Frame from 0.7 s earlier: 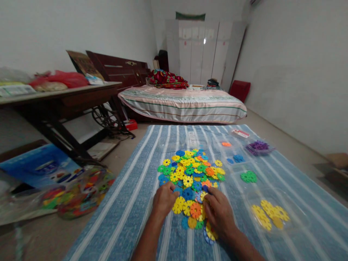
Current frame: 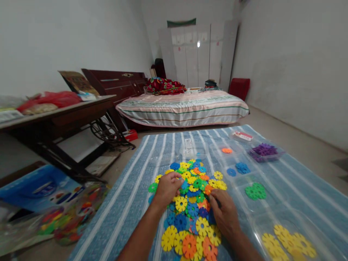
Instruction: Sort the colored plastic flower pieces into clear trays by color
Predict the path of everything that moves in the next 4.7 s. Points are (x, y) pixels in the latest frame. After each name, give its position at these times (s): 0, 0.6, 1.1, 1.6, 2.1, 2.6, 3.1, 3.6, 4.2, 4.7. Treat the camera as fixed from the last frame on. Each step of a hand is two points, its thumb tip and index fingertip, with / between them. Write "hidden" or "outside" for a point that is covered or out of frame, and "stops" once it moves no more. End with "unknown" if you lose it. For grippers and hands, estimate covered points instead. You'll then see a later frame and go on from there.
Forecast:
small light blue flower piece: (181, 179) (194, 151) stops
small teal flower piece: hidden hidden hidden hidden (187, 224) (187, 201) (193, 160) (201, 152) stops
blue flower piece: hidden hidden hidden hidden hidden (180, 227) (180, 227) (180, 227) (181, 227) (189, 212)
left hand: (184, 180)/(182, 178) (194, 161)/(194, 164) (183, 210)/(182, 215) (185, 230)/(189, 222) (184, 229)/(187, 226) (189, 201)/(184, 207) (194, 158)/(193, 159) (177, 220)/(176, 222) (179, 237)/(179, 231) (193, 212)/(183, 214)

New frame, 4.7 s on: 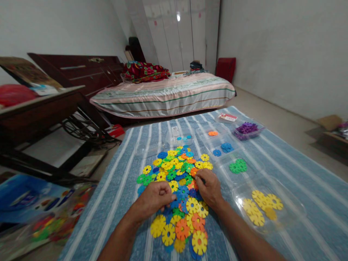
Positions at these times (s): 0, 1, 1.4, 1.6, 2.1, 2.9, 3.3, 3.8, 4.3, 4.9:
blue flower piece: (175, 198) (222, 151) (222, 151) (222, 151) (222, 151) hidden hidden hidden hidden hidden
blue flower piece: (183, 193) (183, 193) (184, 193) (182, 189) (227, 149) (227, 149) (227, 149) (227, 149) hidden hidden
green flower piece: hidden hidden hidden hidden hidden (181, 192) (188, 183) (234, 175) stops
left hand: (178, 197)/(168, 201) (184, 195)/(179, 196) (182, 195)/(179, 196) (182, 190)/(176, 195) (200, 156)/(198, 156) (181, 197)/(179, 190) (189, 185)/(187, 186) (194, 177)/(194, 179) (182, 195)/(182, 196) (183, 219)/(184, 210)

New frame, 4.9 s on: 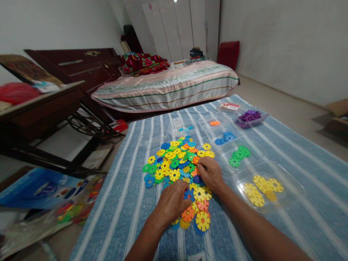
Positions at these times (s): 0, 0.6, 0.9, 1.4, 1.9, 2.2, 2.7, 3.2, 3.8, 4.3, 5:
blue flower piece: (189, 195) (192, 179) (225, 138) (225, 138) (225, 138) (225, 138) hidden hidden hidden hidden hidden
yellow flower piece: (199, 194) (199, 194) (199, 194) (199, 194) (199, 194) (203, 195) (206, 192) (274, 185) stops
left hand: (186, 202)/(187, 194) (192, 178)/(188, 177) (207, 141)/(202, 140) (185, 190)/(185, 193) (192, 198)/(191, 191) (203, 199)/(200, 195) (206, 192)/(203, 196) (218, 182)/(219, 182) (185, 184)/(185, 189) (192, 194)/(193, 187) (192, 193)/(191, 190)

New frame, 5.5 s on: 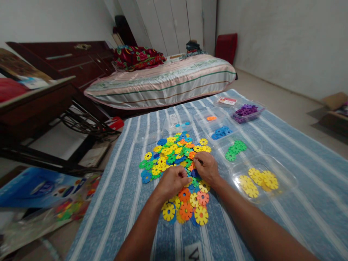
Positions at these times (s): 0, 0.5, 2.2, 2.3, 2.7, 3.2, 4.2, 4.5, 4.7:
yellow flower piece: (188, 181) (242, 177) stops
left hand: (190, 180)/(184, 183) (210, 169)/(208, 173) (224, 181)/(225, 180) (214, 179)/(215, 182) (172, 187)/(171, 190) (160, 192)/(159, 194) (160, 194)/(161, 197) stops

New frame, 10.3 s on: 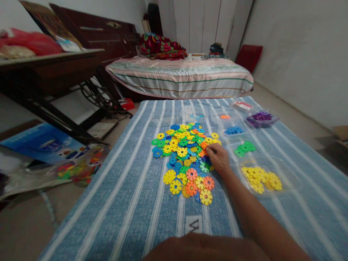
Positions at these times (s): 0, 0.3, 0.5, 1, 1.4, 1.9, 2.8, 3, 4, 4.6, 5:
yellow flower piece: (171, 175) (171, 175) (171, 175) (172, 175) (173, 175) (179, 161) (258, 174) stops
yellow flower piece: (176, 187) (176, 187) (176, 187) (176, 187) (176, 187) (176, 187) (178, 186) (177, 187) (183, 179) (267, 172) (267, 172)

